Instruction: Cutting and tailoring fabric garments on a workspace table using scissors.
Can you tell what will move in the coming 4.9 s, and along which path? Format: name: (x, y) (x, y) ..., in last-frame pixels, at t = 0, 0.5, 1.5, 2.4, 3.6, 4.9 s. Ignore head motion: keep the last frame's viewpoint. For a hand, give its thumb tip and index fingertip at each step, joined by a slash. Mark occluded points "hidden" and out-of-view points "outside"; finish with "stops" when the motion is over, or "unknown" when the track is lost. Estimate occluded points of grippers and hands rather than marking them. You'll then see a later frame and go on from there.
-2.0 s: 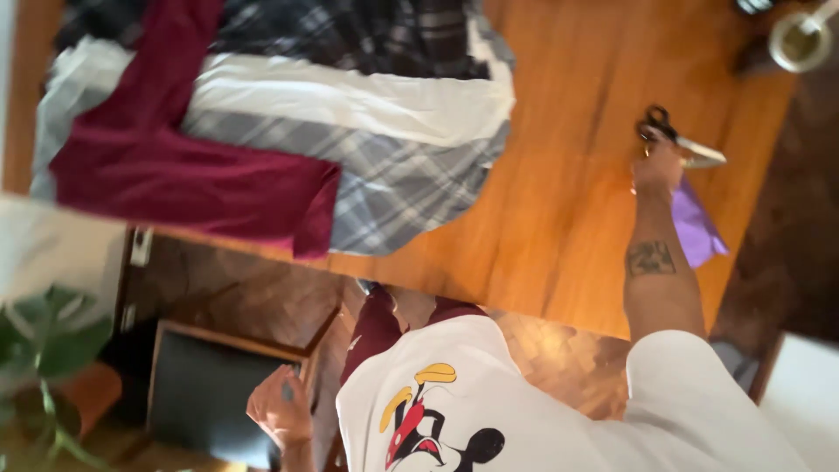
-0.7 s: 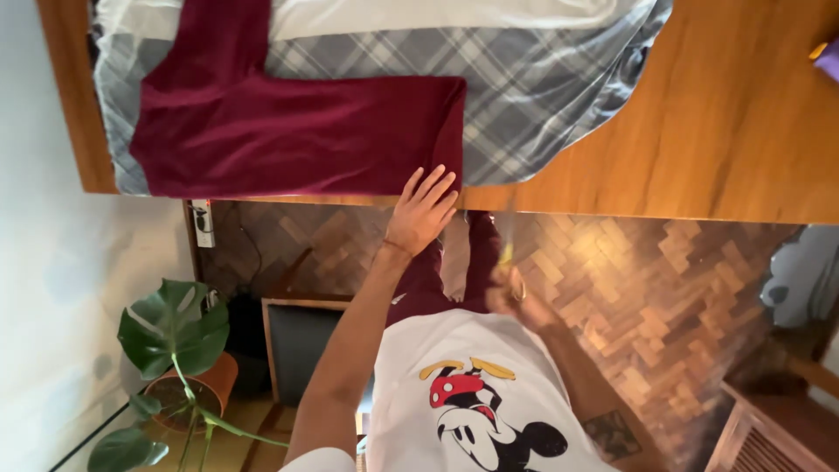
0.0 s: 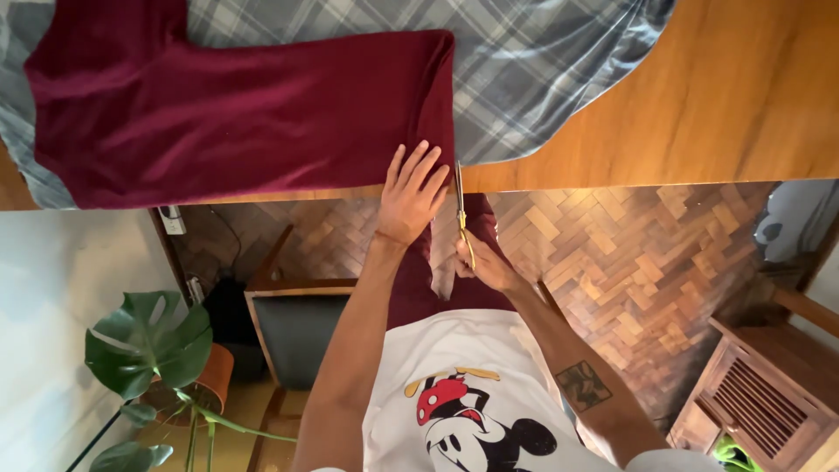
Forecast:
gold-handled scissors: (461, 218) (460, 214) (454, 221) (453, 219) (452, 216) (455, 201)
right hand: (462, 242)/(457, 253) (455, 240)/(452, 250) (455, 246)/(456, 263) (452, 240)/(449, 256) (444, 239)/(445, 254) (447, 223)/(452, 241)

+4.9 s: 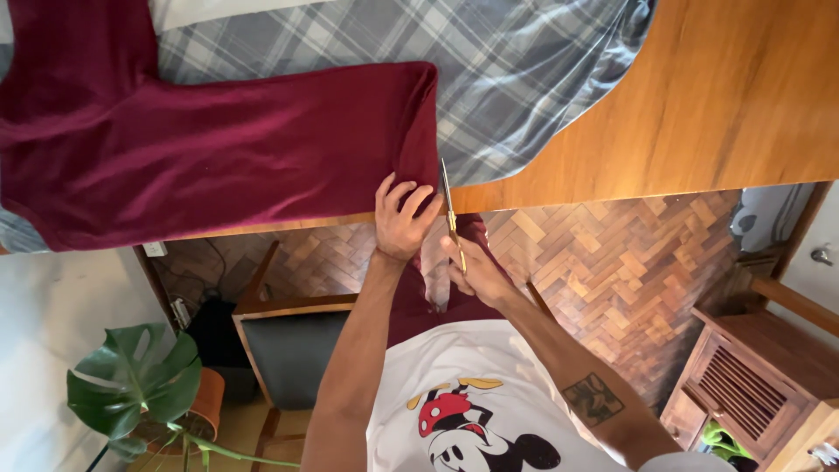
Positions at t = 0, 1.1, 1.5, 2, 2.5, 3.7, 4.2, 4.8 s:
gold-handled scissors: (451, 219) (447, 212) (447, 208) (448, 199) (449, 195) (446, 183) (446, 173) (444, 161)
left hand: (435, 207)/(439, 197) (463, 217)/(445, 183) (459, 215)/(446, 187) (453, 220)/(443, 194) (450, 219)/(444, 194) (447, 210)/(443, 176) (447, 208)/(445, 180) (453, 209)/(450, 180)
right hand: (444, 241)/(450, 258) (439, 233)/(441, 249) (439, 230)/(442, 246) (442, 222)/(444, 240) (438, 215)/(432, 230) (437, 202)/(426, 214) (436, 193)/(426, 208) (442, 179)/(441, 206)

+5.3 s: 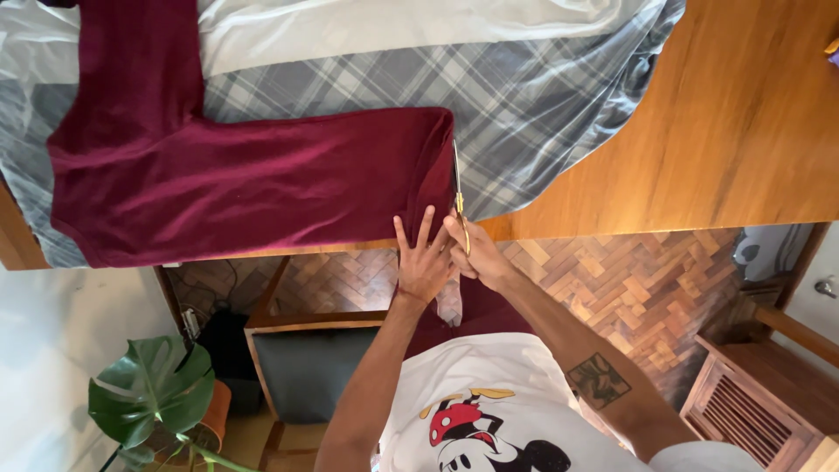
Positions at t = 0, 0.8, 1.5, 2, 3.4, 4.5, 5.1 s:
gold-handled scissors: (460, 201) (458, 180) (460, 165) (460, 156) (481, 213) (592, 148) (575, 108)
maroon long-sleeved garment: (240, 184) (240, 184) (240, 184) (240, 184) (240, 184) (240, 184) (315, 229)
left hand: (468, 253)/(458, 225) (467, 251)/(459, 225) (467, 250)/(458, 225) (467, 251)/(459, 222) (464, 254)/(461, 219) (470, 172)/(430, 156) (499, 154)/(465, 139)
right hand: (452, 216)/(447, 234) (454, 194)/(455, 219) (453, 180)/(460, 205) (453, 175)/(452, 194) (482, 224)/(480, 249) (598, 172)/(620, 185) (593, 133)/(627, 127)

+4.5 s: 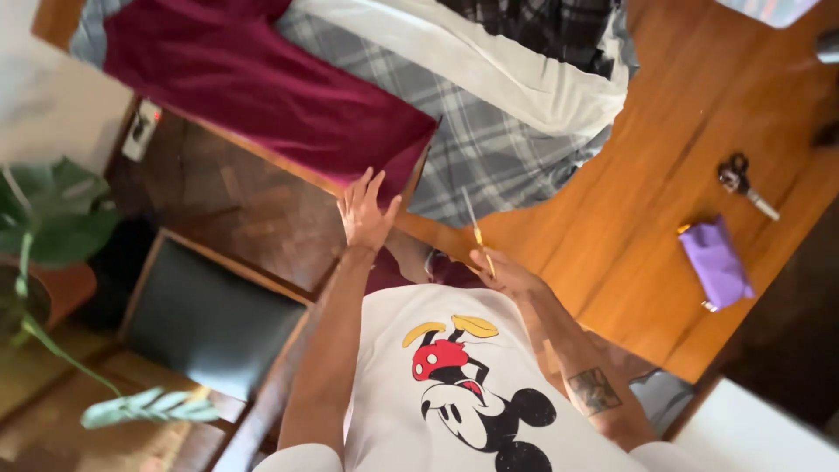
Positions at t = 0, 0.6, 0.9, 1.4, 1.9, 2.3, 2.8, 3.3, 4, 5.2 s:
gold-handled scissors: (478, 236) (481, 202) (471, 201) (475, 196) stops
maroon long-sleeved garment: (256, 81) (270, 155) (263, 163) (269, 166) (278, 171) (285, 172) (290, 173) (288, 170) (284, 171) (292, 177)
left hand: (398, 200)/(380, 171) (423, 202)/(409, 177) (412, 193)/(401, 168) (419, 192)/(406, 177) (415, 191)/(407, 181) (416, 190)/(407, 181) (426, 196)/(407, 178) (417, 193)/(407, 181) (409, 190)/(398, 181) (400, 192)/(387, 180)
right hand: (473, 252)/(482, 271) (482, 223)/(501, 233) (477, 214)/(494, 230) (480, 208)/(503, 223) (483, 209)/(515, 216) (485, 205)/(520, 216) (483, 206)/(514, 218) (476, 210)/(507, 220) (485, 213)/(506, 219) (488, 215)/(500, 219)

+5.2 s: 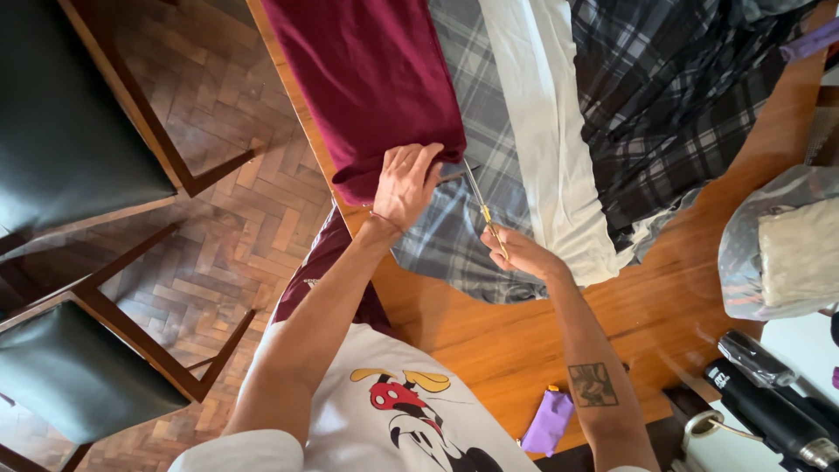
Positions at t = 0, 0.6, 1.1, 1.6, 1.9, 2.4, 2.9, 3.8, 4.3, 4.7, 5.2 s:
gold-handled scissors: (486, 214) (486, 209) (489, 201) (479, 181) (477, 167) (474, 171) (483, 166) (491, 154) (489, 152) stops
maroon long-sleeved garment: (367, 76) (370, 69) (369, 46) (367, 35) (367, 32) (364, 11) outside outside outside stops
left hand: (439, 166)/(439, 147) (443, 171)/(440, 154) (468, 165)/(455, 130) outside outside outside (414, 8)/outside (432, 120)/(444, 96) (450, 132)/(438, 106) (454, 140)/(437, 101) (453, 141)/(436, 100)
right hand: (484, 236)/(487, 244) (485, 232)/(485, 239) (483, 226)/(484, 233) (476, 222)/(481, 228) (475, 218)/(479, 225) (480, 224)/(477, 224) (480, 216)/(481, 220) (485, 207)/(484, 211) (481, 202)/(481, 211) stops

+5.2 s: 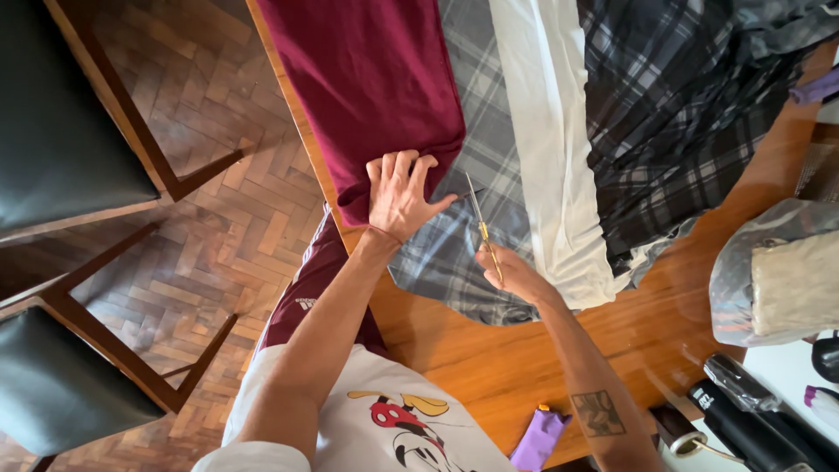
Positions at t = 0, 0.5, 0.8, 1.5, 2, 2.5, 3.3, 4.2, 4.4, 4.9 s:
gold-handled scissors: (482, 229) (478, 225) (480, 232) (533, 335) (600, 360) (590, 388) stops
black-handled scissors: (625, 397) (625, 397) (625, 397) (625, 397) (625, 397) (768, 329) (830, 332) (612, 275) (606, 266) (600, 250)
maroon long-sleeved garment: (367, 81) (365, 84) (362, 83) (363, 42) (423, 112) (604, 81) (604, 81) (503, 86) (514, 96) (532, 100)
left hand: (451, 200)/(432, 164) (450, 201)/(429, 165) (449, 203)/(430, 167) (455, 196)/(436, 162) (448, 194)/(433, 173) (430, 231)/(423, 215) (554, 286)/(555, 265) (527, 204)/(536, 191) (535, 198)/(536, 187) (544, 199)/(542, 186)
right hand: (477, 252)/(484, 265) (473, 249)/(484, 261) (474, 252)/(479, 264) (491, 323)/(494, 327) (533, 325)/(540, 329) (726, 284)/(751, 287) (759, 333)/(749, 307) (569, 270)/(557, 284) (562, 271)/(551, 279) (562, 269)/(555, 274)

